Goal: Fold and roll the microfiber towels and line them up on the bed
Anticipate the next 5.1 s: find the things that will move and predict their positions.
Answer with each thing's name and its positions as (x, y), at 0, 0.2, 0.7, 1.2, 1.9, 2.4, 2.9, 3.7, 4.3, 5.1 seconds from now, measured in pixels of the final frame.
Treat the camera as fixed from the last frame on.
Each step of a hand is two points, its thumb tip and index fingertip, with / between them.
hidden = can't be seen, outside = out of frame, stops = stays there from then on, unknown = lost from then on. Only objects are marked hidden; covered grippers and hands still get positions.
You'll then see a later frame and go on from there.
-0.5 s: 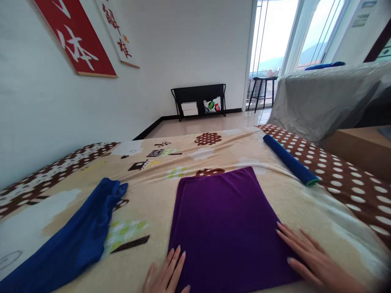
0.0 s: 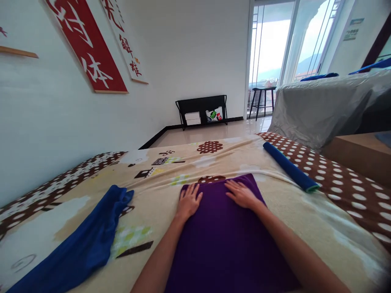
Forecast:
left hand: (203, 194)/(201, 185) (193, 194)/(189, 186) (212, 192)/(212, 181) (192, 197)/(190, 187) (196, 194)/(192, 186) (202, 194)/(198, 185) (204, 191)/(200, 181) (203, 281)/(206, 251) outside/(221, 266) outside
right hand: (227, 194)/(225, 185) (244, 185)/(244, 176) (220, 193)/(220, 184) (245, 186)/(245, 177) (243, 186)/(243, 177) (235, 189)/(237, 180) (232, 187)/(236, 177) (262, 269)/(256, 239) outside/(243, 273) (319, 288)/(304, 274)

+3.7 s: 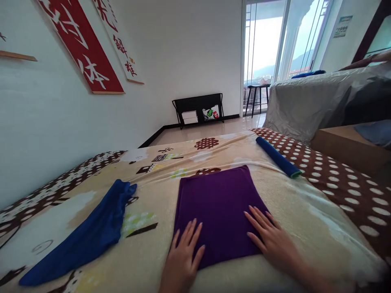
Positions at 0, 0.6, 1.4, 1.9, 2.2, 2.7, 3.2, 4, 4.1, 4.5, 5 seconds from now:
left hand: (201, 249)/(202, 226) (214, 261)/(215, 234) (160, 278)/(173, 266) unknown
right hand: (249, 238)/(244, 215) (242, 260)/(232, 238) (292, 247)/(281, 238) (290, 242)/(282, 236) (293, 243)/(283, 238) (279, 225)/(275, 222) (271, 232)/(264, 225) (241, 236)/(243, 238) (251, 234)/(255, 235) (272, 231)/(271, 227) (286, 238)/(273, 230)

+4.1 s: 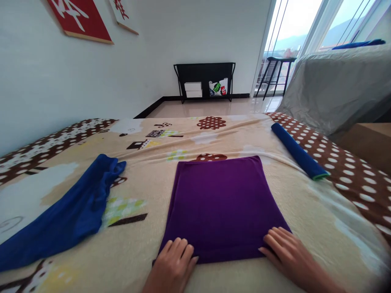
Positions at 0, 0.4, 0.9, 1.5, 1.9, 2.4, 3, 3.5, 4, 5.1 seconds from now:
purple microfiber towel: (224, 209) (224, 209) (224, 211) (223, 211) (223, 205) (222, 201) (222, 202) (222, 202) (222, 202) (223, 208)
left hand: (192, 254)/(194, 251) (164, 257)/(165, 251) (154, 263)/(164, 258) (146, 263)/(155, 259) (155, 247)/(161, 241) (213, 246)/(221, 233) (184, 235)/(179, 244) (187, 239)/(196, 227) (173, 256)/(191, 239) (155, 253)/(166, 244)
right hand: (262, 246)/(265, 247) (286, 244)/(286, 239) (304, 255)/(289, 245) (302, 248)/(289, 240) (291, 228)/(288, 226) (236, 239)/(231, 233) (273, 230)/(283, 235) (262, 243)/(248, 236) (285, 244)/(266, 231) (295, 235)/(286, 227)

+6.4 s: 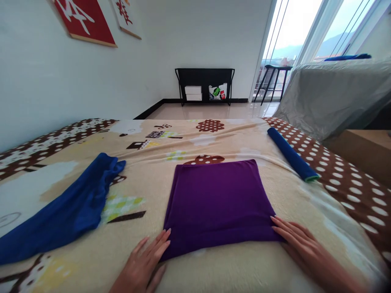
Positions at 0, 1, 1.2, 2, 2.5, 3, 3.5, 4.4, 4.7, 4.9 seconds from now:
purple microfiber towel: (220, 208) (218, 197) (219, 196) (218, 200) (218, 197) (217, 196) (218, 197) (215, 198) stops
left hand: (161, 263)/(172, 242) (184, 239)/(203, 223) (171, 242)/(187, 223) (172, 229)/(183, 219) (184, 228)/(195, 212) (197, 225)/(203, 207) (167, 231)/(185, 216) (202, 227)/(215, 209) (174, 224)/(187, 205) (173, 221)/(188, 204)
right hand: (285, 244)/(274, 229) (256, 226)/(240, 216) (269, 227)/(256, 213) (273, 218)/(259, 209) (264, 220)/(251, 207) (252, 218)/(240, 205) (271, 219)/(258, 208) (239, 226)/(225, 209) (259, 214)/(252, 198) (258, 208)/(252, 198)

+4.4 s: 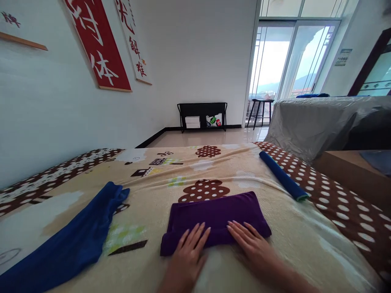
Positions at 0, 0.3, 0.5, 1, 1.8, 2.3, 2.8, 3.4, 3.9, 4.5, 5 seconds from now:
purple microfiber towel: (216, 221) (215, 221) (215, 219) (217, 241) (214, 239) (215, 232) (213, 226) (212, 219) (213, 214) (228, 216) (238, 229)
left hand: (204, 253)/(215, 231) (177, 252)/(190, 230) (176, 248)/(190, 229) (162, 267)/(179, 250) (181, 270)/(188, 245) (169, 265)/(187, 241) (199, 235)/(208, 219) (186, 235)/(188, 218) (184, 226)/(184, 213) (201, 278)/(202, 251) outside/(235, 273)
right hand: (240, 250)/(225, 232) (258, 237)/(250, 220) (257, 230)/(250, 220) (271, 241)/(259, 235) (260, 252)/(250, 230) (267, 241)/(256, 222) (226, 236)/(215, 217) (240, 222)/(235, 206) (241, 215)/(240, 202) (253, 176)/(247, 165) (211, 238)/(223, 171)

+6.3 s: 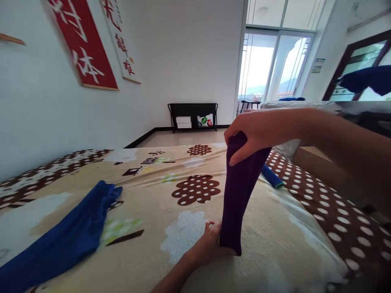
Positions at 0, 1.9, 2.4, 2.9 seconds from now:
purple microfiber towel: (237, 195) (255, 165) stops
right hand: (232, 161)/(234, 145) (269, 184)/(264, 175) (258, 177)/(266, 172) (261, 178)/(268, 173)

